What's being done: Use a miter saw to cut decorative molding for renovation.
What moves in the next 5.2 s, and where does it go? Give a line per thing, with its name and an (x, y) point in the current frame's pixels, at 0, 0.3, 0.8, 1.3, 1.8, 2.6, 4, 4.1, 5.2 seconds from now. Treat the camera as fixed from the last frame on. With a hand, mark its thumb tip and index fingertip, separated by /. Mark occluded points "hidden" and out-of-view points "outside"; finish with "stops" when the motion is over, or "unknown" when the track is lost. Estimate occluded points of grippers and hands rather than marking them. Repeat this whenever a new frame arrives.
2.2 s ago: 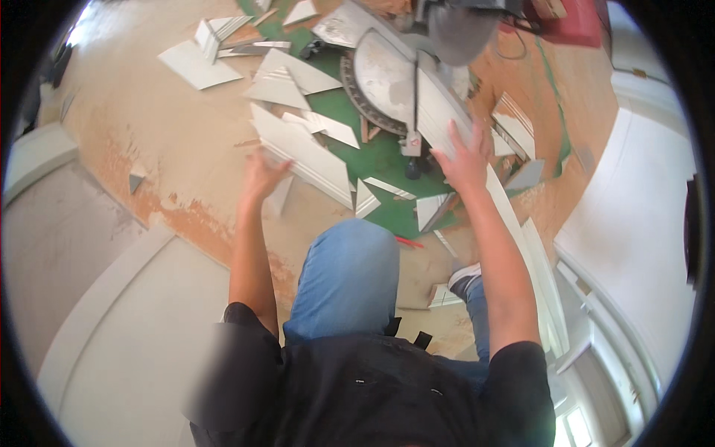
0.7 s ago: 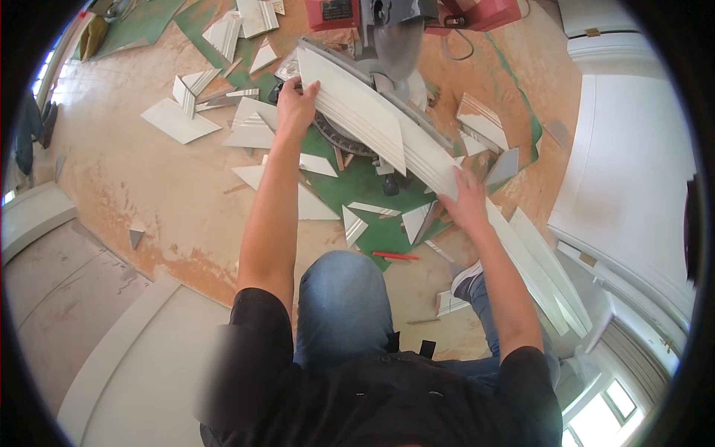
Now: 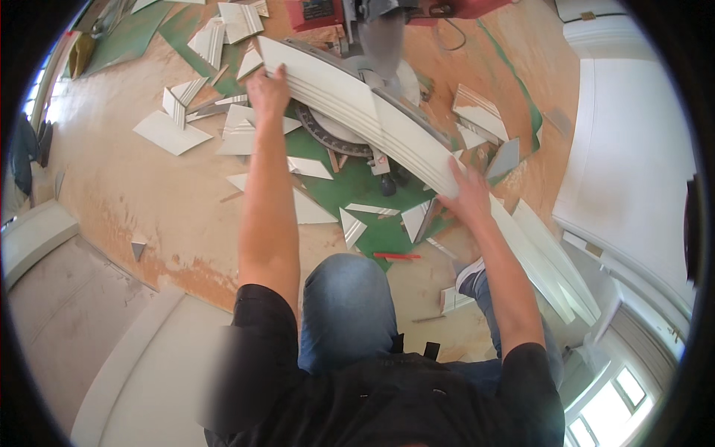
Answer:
red and gray miter saw: (382, 34) (382, 34) (382, 34) (382, 34) (382, 34) (384, 13) (392, 78) (392, 78) (379, 13)
long white molding strip: (449, 179) (442, 173) (441, 171) (439, 169) (441, 168) (442, 169) (449, 184) (449, 184) (438, 160)

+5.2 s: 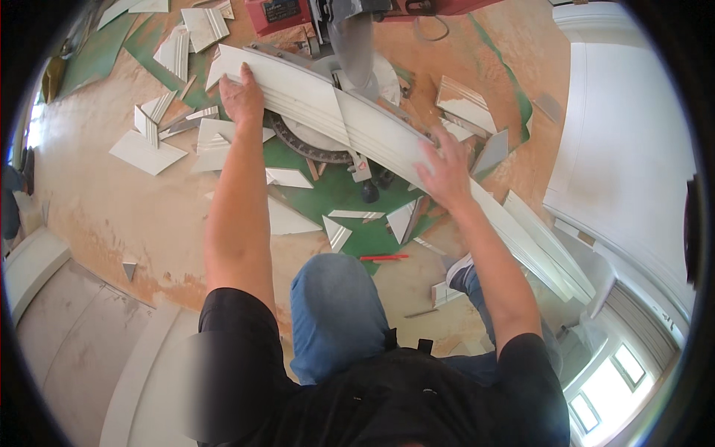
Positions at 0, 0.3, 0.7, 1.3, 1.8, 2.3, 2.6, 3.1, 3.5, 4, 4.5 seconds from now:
red and gray miter saw: (353, 34) (353, 34) (353, 34) (353, 34) (353, 34) (353, 34) (353, 34) (353, 34) (353, 34) (357, 26) (371, 78)
long white molding strip: (422, 162) (424, 166) (425, 163) (423, 160) (428, 161) (426, 161) (431, 164) (434, 165) (423, 167) (427, 170) (431, 179)
short mitered white molding piece: (286, 94) (287, 94) (282, 92) (232, 224) (225, 235) stops
left hand: (246, 64)/(223, 77) (245, 63)/(221, 76) (234, 67)/(219, 78) (193, 203)/(195, 201) (200, 205)/(190, 202) (317, 119)/(275, 108) (318, 109)/(278, 113) (300, 98)/(276, 111) stops
right hand: (418, 158)/(423, 133) (380, 159)/(384, 129) (375, 159)/(383, 125) (378, 159)/(384, 126) (379, 158)/(386, 125) (378, 161)/(384, 126) (377, 159)/(385, 126) (378, 160)/(385, 127) (547, 34)/(547, 27) outside (456, 97)/(474, 48)

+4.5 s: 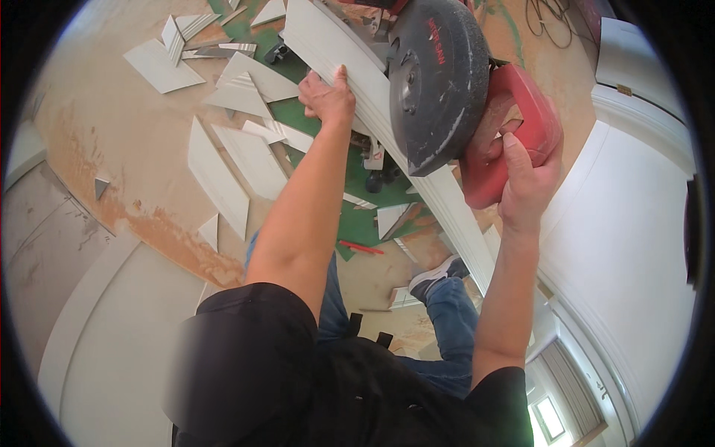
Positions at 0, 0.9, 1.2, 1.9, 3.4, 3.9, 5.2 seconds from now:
red and gray miter saw: (436, 84) (429, 93) (427, 95) (420, 101) (446, 14) stops
long white molding strip: (433, 190) (432, 194) (433, 199) (435, 209) (452, 215) (432, 183) (441, 190)
short mitered white molding piece: hidden hidden hidden hidden (323, 69) (261, 75) (335, 60)
right hand: (507, 137)/(535, 103) (482, 160)/(521, 126) (478, 165)/(516, 132) (455, 179)/(497, 153) (454, 231)/(479, 206) (436, 234)/(452, 200) (441, 230)/(461, 195)

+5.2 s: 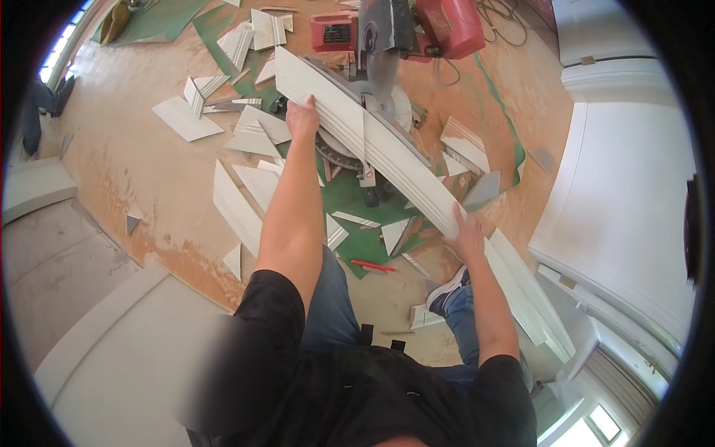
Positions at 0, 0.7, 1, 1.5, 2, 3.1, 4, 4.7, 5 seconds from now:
long white molding strip: (438, 203) (439, 207) (437, 205) (433, 195) (435, 198) (409, 169) (413, 175) (394, 158) (423, 188)
short mitered white molding piece: (322, 102) (322, 102) (321, 100) (321, 100) (318, 102) (207, 233) stops
left hand: (312, 97)/(295, 101) (307, 94)/(297, 101) (307, 94)/(298, 103) (308, 96)/(299, 102) (304, 96)/(300, 104) (198, 231)/(195, 233) (331, 116)/(317, 128) (332, 116)/(323, 114) (327, 114)/(321, 116)
right hand: (447, 241)/(457, 203) (448, 241)/(459, 204) (447, 240)/(459, 205) (461, 199)/(477, 175) (400, 193)/(412, 164) (402, 187)/(418, 157) (398, 191)/(414, 158) (559, 73)/(549, 67) outside

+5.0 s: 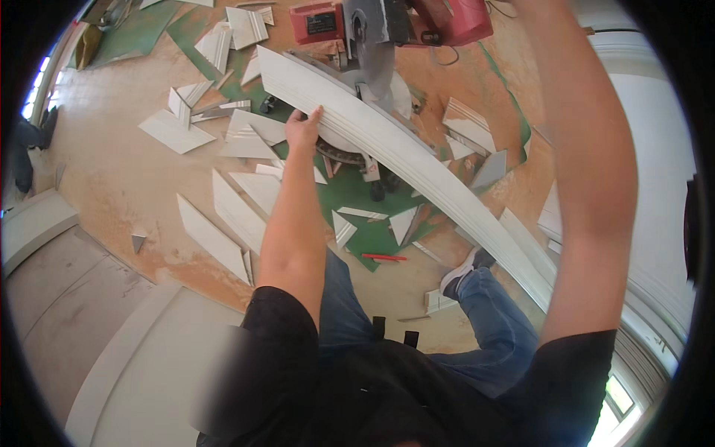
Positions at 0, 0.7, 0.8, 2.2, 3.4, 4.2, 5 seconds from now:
red and gray miter saw: (378, 39) (392, 90) (392, 96) (387, 108) (382, 85) (372, 30) (377, 39)
long white molding strip: (430, 181) (415, 176) (416, 179) (413, 185) (439, 220) (439, 220) (451, 211)
short mitered white molding piece: hidden hidden hidden hidden (308, 104) (215, 247) (207, 251)
left hand: (321, 107)/(315, 109) (325, 108)/(315, 110) (325, 107)/(315, 110) (327, 107)/(315, 112) (327, 104)/(319, 107) (217, 256)/(207, 255) (316, 171)/(314, 161)
right hand: outside (455, 80)/(462, 55) (453, 94)/(464, 66) (443, 138)/(462, 111) (465, 78)/(475, 54) outside (460, 235)/(468, 201)

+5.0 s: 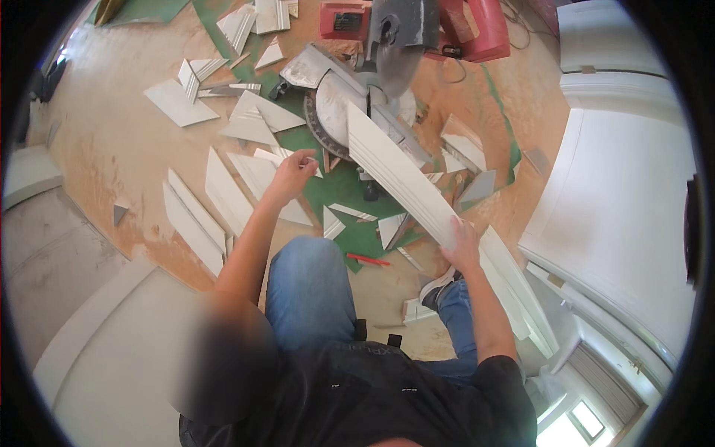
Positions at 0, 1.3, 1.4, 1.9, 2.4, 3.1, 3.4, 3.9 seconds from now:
long white molding strip: (441, 218) (417, 201) (417, 201) (432, 209) (444, 214) (459, 210) (459, 206) (462, 205)
left hand: (314, 164)/(313, 154) (332, 125)/(342, 128) (334, 124)/(342, 128) (341, 134)/(339, 137) (361, 145)/(366, 129) (349, 151)/(366, 129) (345, 151)/(365, 130) (249, 16)/outside
right hand: (443, 247)/(455, 214) (440, 240)/(445, 204) (440, 240)/(444, 203) (440, 243)/(447, 208) (447, 244)/(455, 210) (410, 191)/(416, 165) (399, 183)/(403, 152) (396, 182)/(403, 151)

